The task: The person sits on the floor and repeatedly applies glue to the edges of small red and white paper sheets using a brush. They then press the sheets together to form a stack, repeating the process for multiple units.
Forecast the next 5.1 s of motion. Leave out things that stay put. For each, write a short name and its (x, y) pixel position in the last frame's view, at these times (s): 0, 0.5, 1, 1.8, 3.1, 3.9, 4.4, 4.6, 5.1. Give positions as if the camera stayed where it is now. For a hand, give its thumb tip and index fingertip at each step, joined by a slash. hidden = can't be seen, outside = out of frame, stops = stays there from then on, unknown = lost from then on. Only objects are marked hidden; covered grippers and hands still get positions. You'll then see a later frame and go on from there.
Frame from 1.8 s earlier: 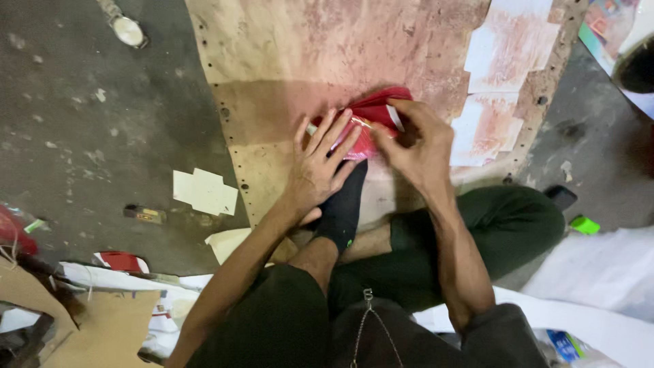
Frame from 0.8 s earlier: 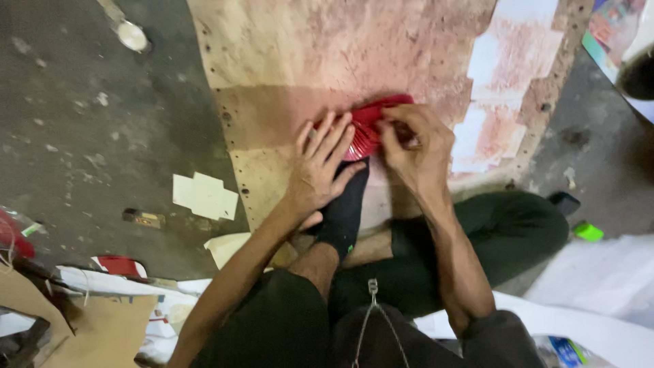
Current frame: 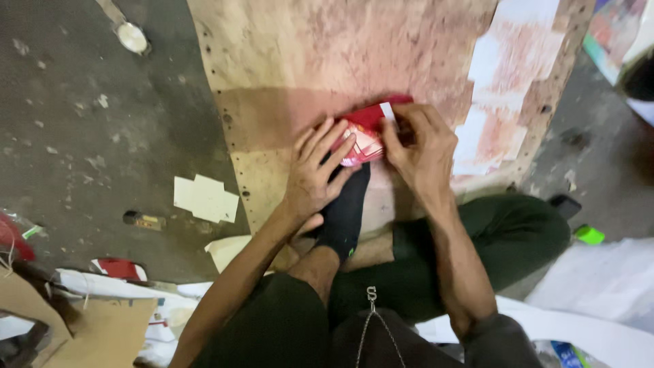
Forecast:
stack of folded glossy red paper sleeves: (368, 131) (368, 129) (371, 119) (368, 105) (367, 111) stops
left hand: (358, 163)/(352, 130) (359, 166)/(345, 126) (356, 165)/(346, 129) (353, 154)/(344, 121) (348, 152)/(337, 120) (345, 153)/(336, 121) stops
right hand: (383, 115)/(392, 102) (384, 122)/(385, 108) (361, 136)/(375, 113) (355, 125)/(371, 96) (350, 129)/(370, 98) (342, 127)/(355, 92) (355, 113)/(357, 99) (338, 132)/(356, 98) (354, 116)/(356, 102)

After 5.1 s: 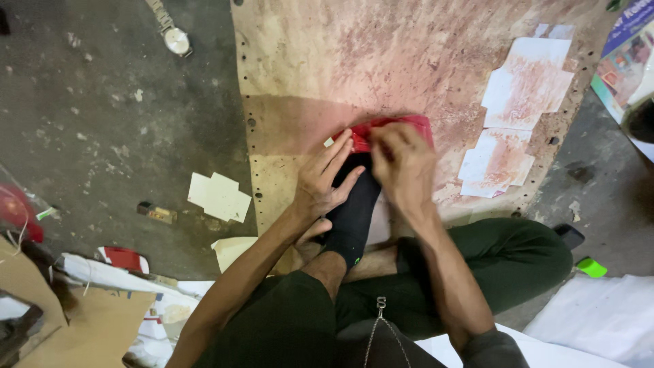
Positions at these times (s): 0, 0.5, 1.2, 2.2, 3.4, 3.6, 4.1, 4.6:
stack of folded glossy red paper sleeves: (384, 134) (382, 138) (397, 140) (387, 159) (375, 139) (387, 143) (387, 143) (409, 139)
left hand: (358, 168)/(349, 141) (362, 158)/(363, 125) (386, 146)/(378, 109) (388, 160)/(396, 151) (367, 138)/(372, 120) (368, 138)/(371, 122) (378, 150)/(373, 124) (401, 157)/(393, 134)
right hand: (372, 137)/(375, 125) (367, 150)/(374, 128) (413, 131)/(436, 127) (422, 135)/(418, 125) (368, 169)/(388, 123) (379, 164)/(421, 102) (389, 151)/(409, 113) (490, 92)/(440, 106)

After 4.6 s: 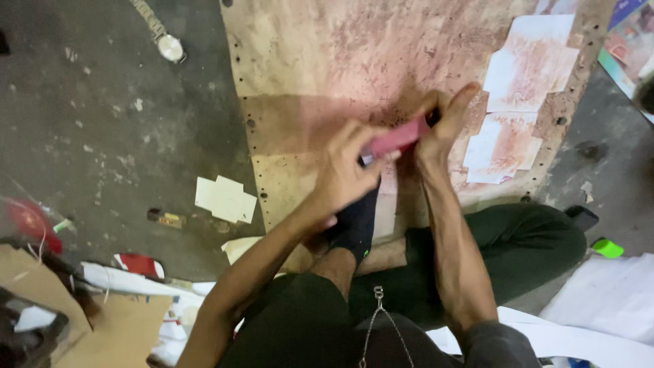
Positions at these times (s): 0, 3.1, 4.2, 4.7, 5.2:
stack of folded glossy red paper sleeves: (394, 140) (360, 121) (381, 117) (379, 133) (370, 141)
large pile of red and white paper blanks: hidden outside (217, 26) stops
plastic-wrapped metal weight with orange band: hidden outside (225, 10) stops
left hand: (389, 159)/(381, 138) outside (371, 141)/(375, 97) (370, 149)/(370, 122) (367, 143)/(372, 139)
right hand: (470, 93)/(426, 110) outside (391, 136)/(418, 90) (389, 138)/(407, 105) (388, 123)/(419, 89)

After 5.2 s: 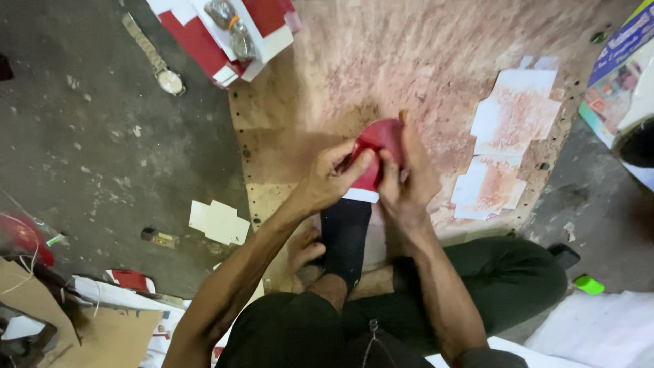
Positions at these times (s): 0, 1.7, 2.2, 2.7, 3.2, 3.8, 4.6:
stack of folded glossy red paper sleeves: (373, 156) outside outside hidden hidden hidden hidden
small stack of red and white paper blanks: hidden hidden outside (435, 93) (377, 174) (375, 155) (362, 176)
left hand: (370, 157)/(375, 153) outside (244, 45)/outside (287, 75)/(257, 50) (363, 175)/(365, 147) (366, 165)/(364, 146) (372, 182)/(368, 169)
right hand: (392, 141)/(424, 111) outside outside (440, 111)/(461, 80) (381, 178)/(419, 152) (373, 168)/(387, 153) (390, 184)/(394, 175)

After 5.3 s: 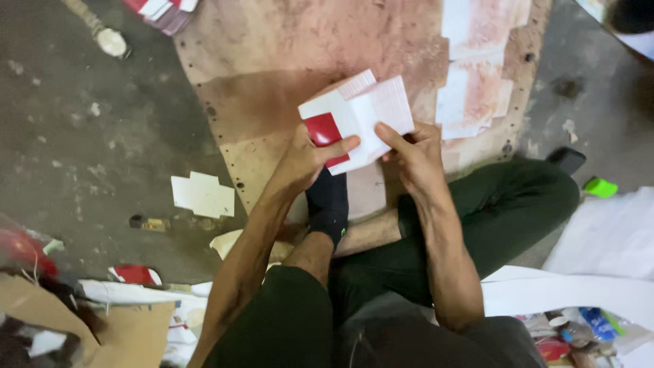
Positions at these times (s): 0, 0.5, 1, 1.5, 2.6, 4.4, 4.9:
small stack of red and white paper blanks: (355, 121) (382, 130) (394, 118) (417, 100) (388, 114) (403, 98) (403, 98)
round black pressing tool with wooden handle: (632, 14) hidden hidden hidden hidden hidden (585, 44)
left hand: (352, 145)/(347, 123) (356, 141)/(347, 128) (357, 141)/(349, 136) (372, 129)/(367, 112) (353, 165)/(379, 137) (387, 144)/(391, 121) (370, 141)/(375, 121)
right hand: (371, 130)/(375, 128) (377, 134)/(385, 127) (379, 134)/(388, 130) (388, 126)/(431, 110) (395, 119)/(431, 92) (647, 28)/outside (566, 51)/(604, 26)

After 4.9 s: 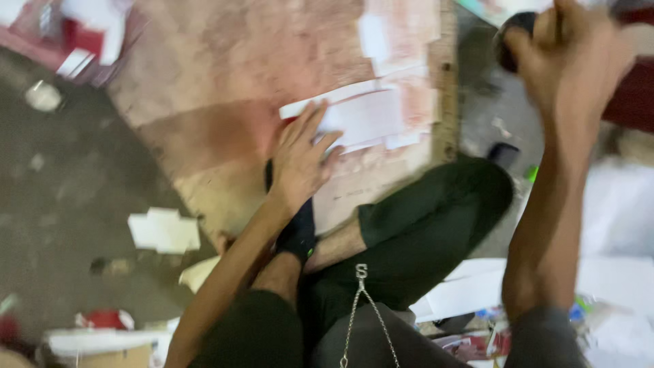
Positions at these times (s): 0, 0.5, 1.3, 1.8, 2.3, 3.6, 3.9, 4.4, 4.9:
round black pressing tool with wooden handle: (526, 39) (360, 128) (417, 82) (371, 150) (387, 117) (404, 121) (400, 118) (371, 123) (564, 27)
left hand: (339, 147)/(340, 129) (336, 153)/(328, 98) (328, 149)/(350, 119) (339, 142)/(332, 78) (338, 144)/(347, 102) (339, 149)/(357, 126) (352, 157)/(342, 99) (346, 147)/(336, 91) (341, 140)/(337, 125)
right hand: (512, 46)/(542, 20) (367, 140)/(393, 109) (405, 112)/(419, 87) (353, 119)/(380, 95) (378, 114)/(400, 88) (394, 118)/(428, 98) (371, 109)/(403, 85) (375, 147)/(410, 123) (493, 89)/(505, 74)

